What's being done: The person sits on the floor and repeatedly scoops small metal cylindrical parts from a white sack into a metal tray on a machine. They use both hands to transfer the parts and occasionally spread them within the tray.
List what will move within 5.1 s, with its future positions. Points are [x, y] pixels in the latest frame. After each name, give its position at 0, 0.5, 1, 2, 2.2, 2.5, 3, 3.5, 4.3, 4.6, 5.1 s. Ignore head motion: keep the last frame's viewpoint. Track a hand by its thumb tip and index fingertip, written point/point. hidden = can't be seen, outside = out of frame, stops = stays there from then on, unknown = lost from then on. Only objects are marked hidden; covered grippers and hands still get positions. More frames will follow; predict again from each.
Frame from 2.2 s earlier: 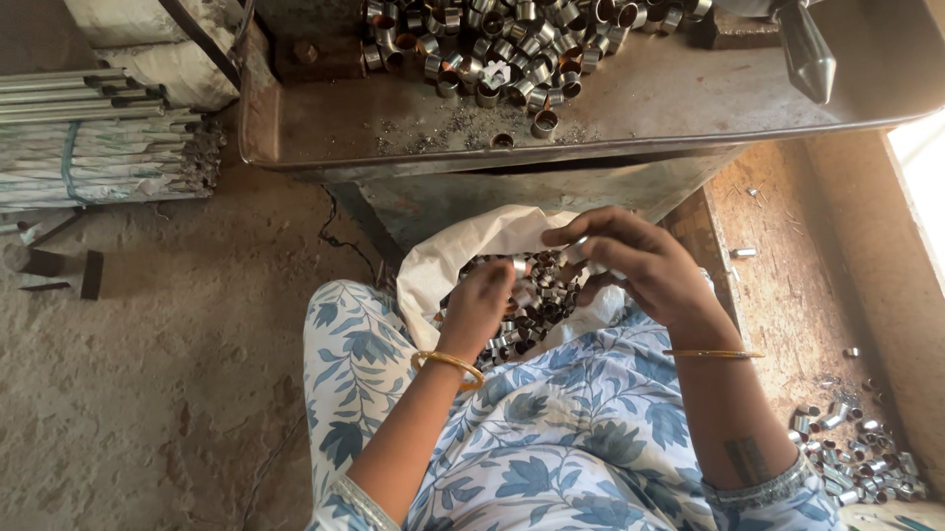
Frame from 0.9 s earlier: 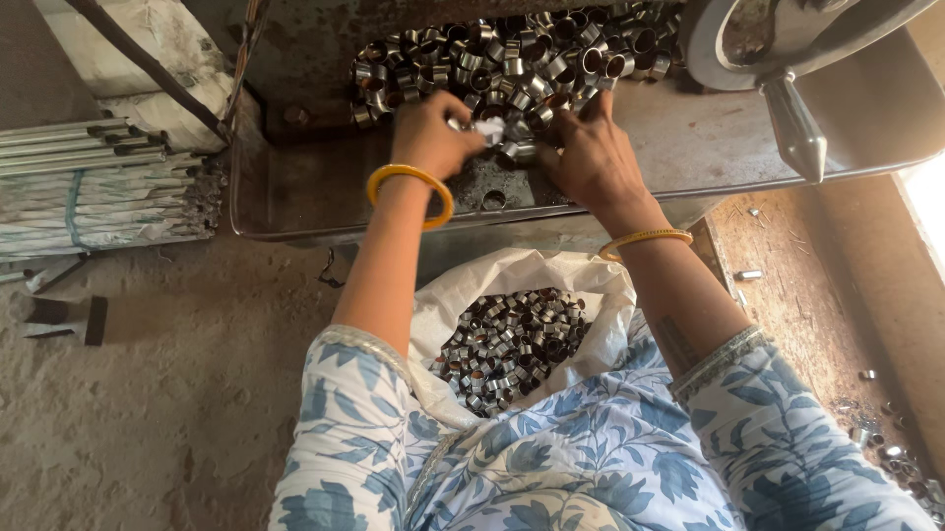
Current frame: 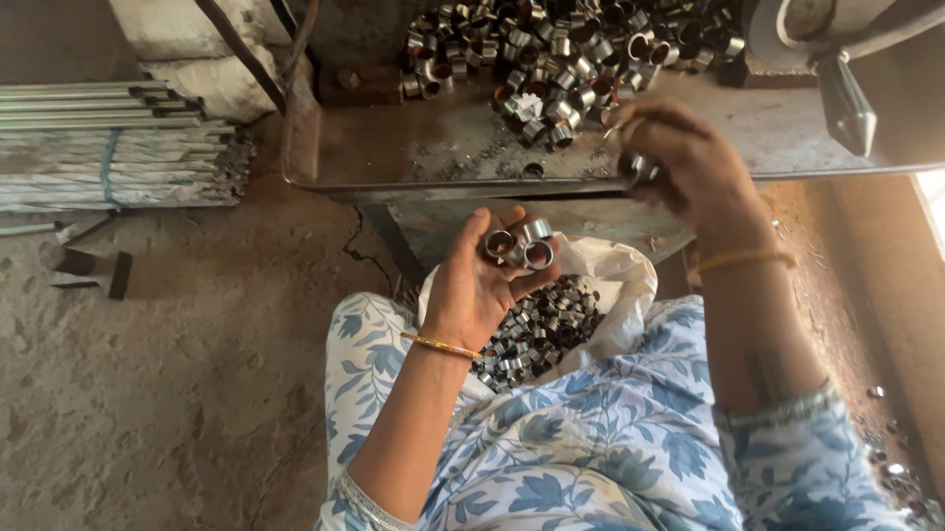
small white scrap: [527, 106] [527, 106] [527, 106] [569, 300] [530, 309] [481, 320] stops
handful of metal rings: [520, 245] [553, 312] hidden hidden hidden hidden hidden hidden hidden hidden hidden
handful of metal rings: [638, 167] [598, 281] [635, 283] [593, 323] [580, 310] hidden hidden hidden hidden hidden hidden
handful of metal rings: hidden hidden hidden [550, 287] [528, 290] [525, 325] [514, 349] [509, 333] [540, 338] [531, 333] hidden
handful of metal rings: hidden hidden hidden hidden hidden hidden [575, 121] [635, 224] [570, 296] [604, 299] [590, 317]
left hand: [482, 215]/[520, 219] [556, 282]/[566, 276] [563, 156]/[552, 123] [569, 306]/[578, 283] [542, 309]/[554, 287] [522, 325]/[539, 307] [519, 328]/[529, 323] [491, 299]/[530, 299] [549, 319]/[559, 312] [557, 341]/[541, 312] [561, 146]/[539, 119]
right hand: [626, 144]/[614, 129] [596, 263]/[572, 256] [674, 246]/[618, 249] [599, 288]/[570, 277] [577, 309]/[562, 291] [622, 174]/[621, 167] [567, 144]/[567, 106] [610, 192]/[602, 171] [546, 291]/[548, 282] [609, 259]/[585, 264] [617, 279]/[568, 278]

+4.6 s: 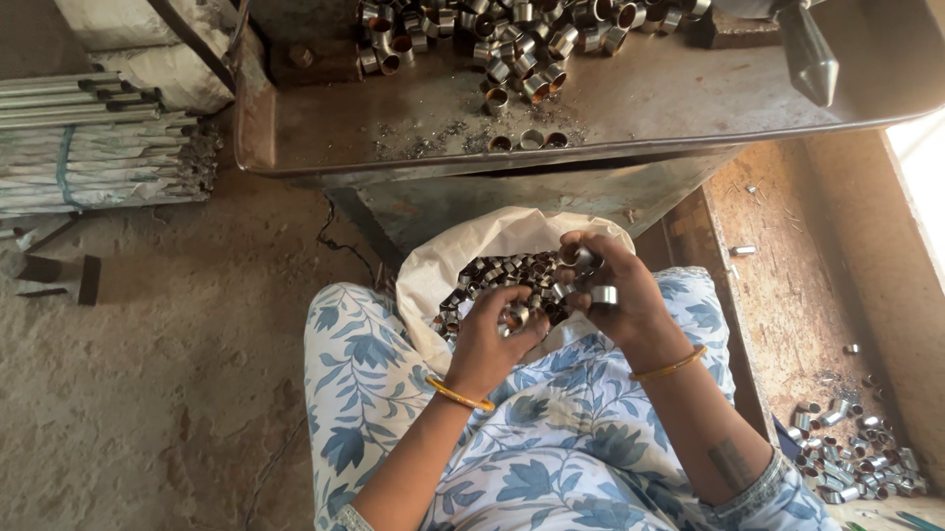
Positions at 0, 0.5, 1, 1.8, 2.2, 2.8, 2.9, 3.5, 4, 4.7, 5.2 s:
handful of metal rings: [586, 277] [573, 296] hidden hidden hidden hidden hidden hidden hidden hidden hidden
handful of metal rings: hidden hidden hidden hidden [517, 68] [476, 264] [480, 276] [499, 299] [519, 307] hidden hidden
handful of metal rings: hidden hidden hidden hidden hidden [589, 70] [610, 42] [565, 251] [560, 283] [573, 292] [573, 291]
handful of metal rings: hidden hidden hidden hidden hidden hidden hidden hidden hidden [523, 64] [530, 83]
left hand: [542, 322]/[525, 294] [535, 123]/[511, 95] [567, 144]/[553, 134] [600, 128]/[557, 154] [503, 26]/[530, 51] [444, 220]/[486, 243] [451, 237]/[491, 251] [481, 256]/[517, 261] [528, 287]/[533, 279] [553, 102]/[536, 53] [544, 87]/[546, 70]
right hand: [590, 237]/[566, 243] [598, 257]/[550, 258] [538, 312]/[525, 287] [536, 318]/[514, 305] [624, 125]/[626, 101] [568, 89]/[580, 40] [582, 69]/[591, 37] [531, 278]/[550, 247] [551, 274]/[550, 273] [593, 254]/[551, 269] [593, 250]/[553, 271]

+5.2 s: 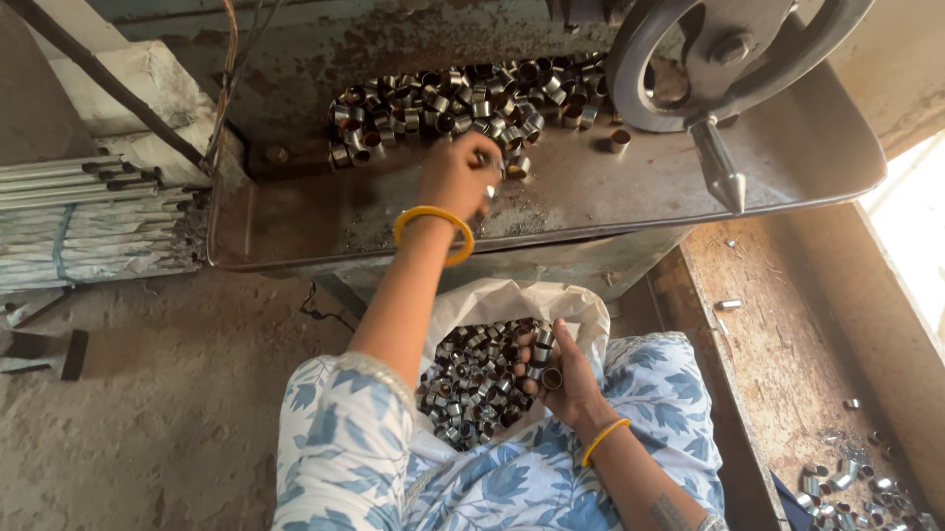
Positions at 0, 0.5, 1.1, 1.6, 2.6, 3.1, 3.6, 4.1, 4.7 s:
handful of metal rings: [486, 170] [462, 334] [471, 365] hidden hidden hidden hidden hidden hidden
handful of metal rings: hidden hidden hidden [451, 122] [416, 143] [468, 274] [479, 360] [458, 366] hidden
left hand: [498, 173]/[500, 158] [441, 316]/[470, 304] [462, 346]/[470, 337] [506, 164]/[462, 98] [388, 126]/[392, 112] [451, 299]/[452, 235] [455, 382]/[475, 330] [469, 371]/[465, 344] [467, 355]/[485, 333]
right hand: [561, 319]/[524, 341] [541, 322]/[517, 326] [500, 357]/[493, 352] [510, 341]/[497, 363] [518, 334]/[500, 360] [525, 328]/[503, 351] [530, 329]/[520, 354] [524, 335]/[504, 358] [521, 357]/[498, 340]

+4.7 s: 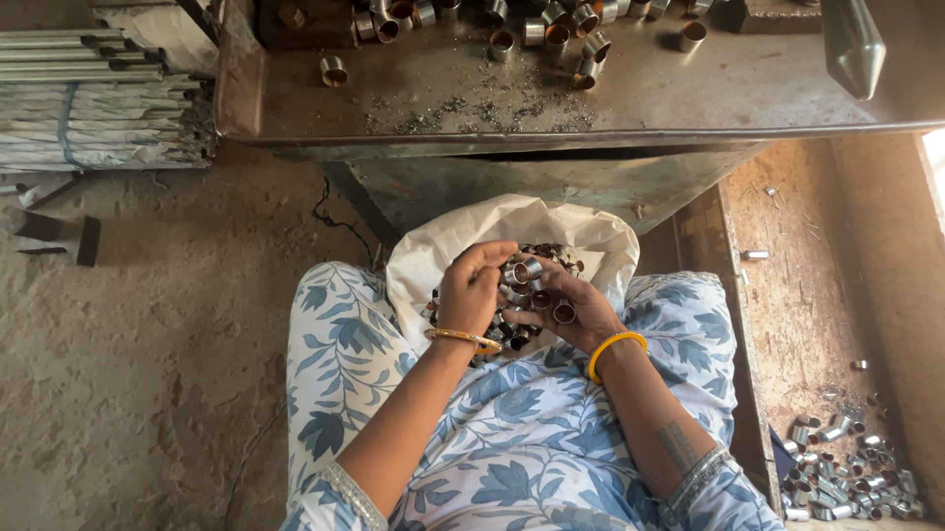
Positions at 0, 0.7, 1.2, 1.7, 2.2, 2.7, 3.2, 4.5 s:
handful of metal rings: hidden hidden hidden [501, 45] [491, 178] hidden hidden hidden
left hand: [491, 269]/[511, 248] [409, 83]/[390, 55] outside [499, 36]/[508, 23] [485, 160]/[506, 149] [507, 302]/[501, 291] [520, 197]/[529, 195] [485, 14]/[486, 9]
right hand: [546, 276]/[523, 259] [534, 303]/[522, 285] [533, 286]/[520, 279] [533, 286]/[518, 280] [542, 277]/[527, 277] [536, 286]/[524, 283] [519, 295]/[518, 299] [536, 269]/[520, 286]

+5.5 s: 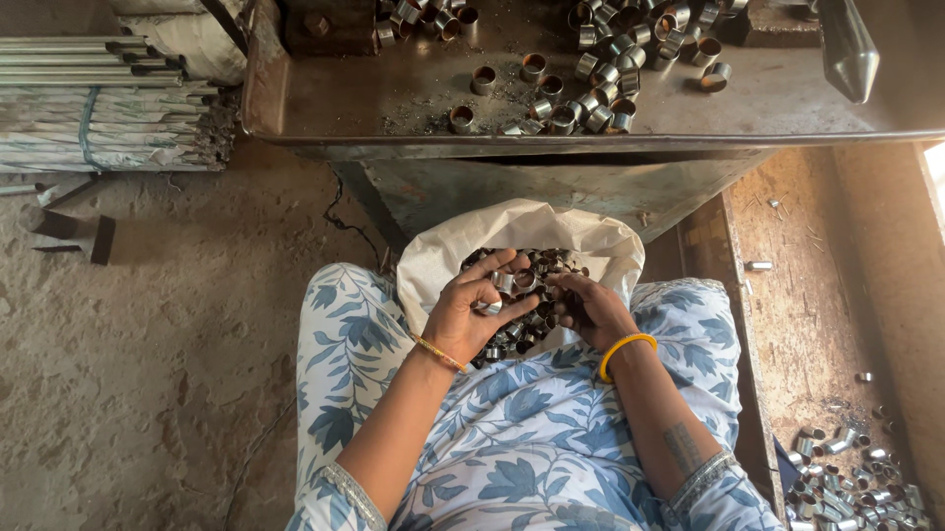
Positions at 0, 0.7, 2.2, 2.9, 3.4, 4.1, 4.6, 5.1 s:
handful of metal rings: hidden hidden [483, 40] [513, 289] hidden hidden hidden hidden
left hand: [494, 297]/[511, 257] [591, 200]/[587, 166] [438, 14]/[464, 9] [530, 285]/[521, 283] [523, 143]/[508, 123] [612, 145]/[571, 111] [480, 139]/[453, 110] [468, 126]/[465, 95]
right hand: [565, 278]/[549, 281] [552, 273]/[539, 275] [556, 262]/[536, 273] [562, 264]/[546, 277] [551, 264]/[534, 280] [557, 259]/[538, 274] [548, 265]/[534, 278] [548, 268]/[539, 282]

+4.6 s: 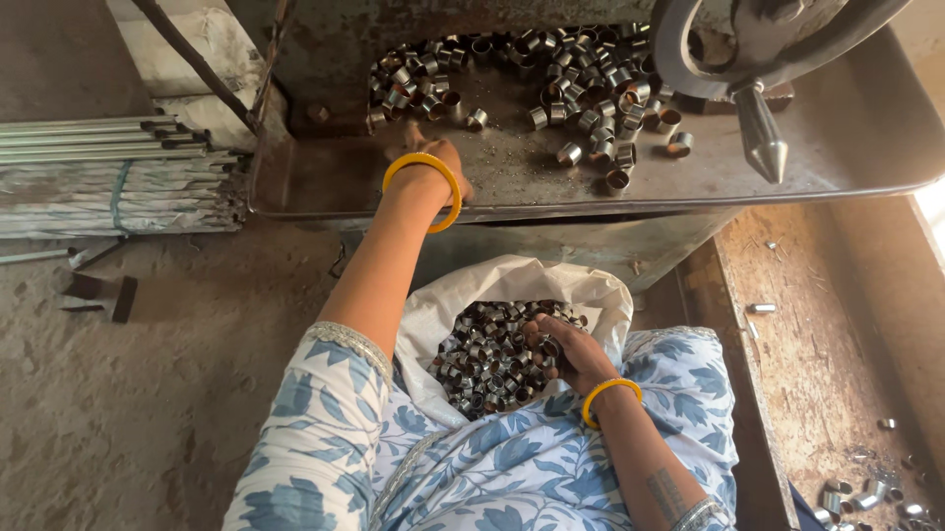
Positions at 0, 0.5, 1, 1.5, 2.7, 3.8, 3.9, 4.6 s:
handful of metal rings: hidden [450, 160] [460, 229] [504, 332] hidden hidden hidden hidden
handful of metal rings: hidden hidden hidden hidden [585, 132] [480, 232] [479, 276] hidden
left hand: [469, 199]/[444, 172] [457, 188]/[454, 159] [440, 241]/[455, 201] [486, 323]/[502, 308] [604, 192]/[590, 99] [449, 197]/[479, 194] [448, 241]/[475, 244] [507, 303]/[509, 335]
right hand: [541, 316]/[529, 328] [541, 319]/[533, 333] [550, 316]/[541, 318] [550, 337]/[527, 309] [544, 313]/[536, 318] [550, 319]/[540, 323] [551, 318]/[541, 323] [547, 318]/[529, 340]

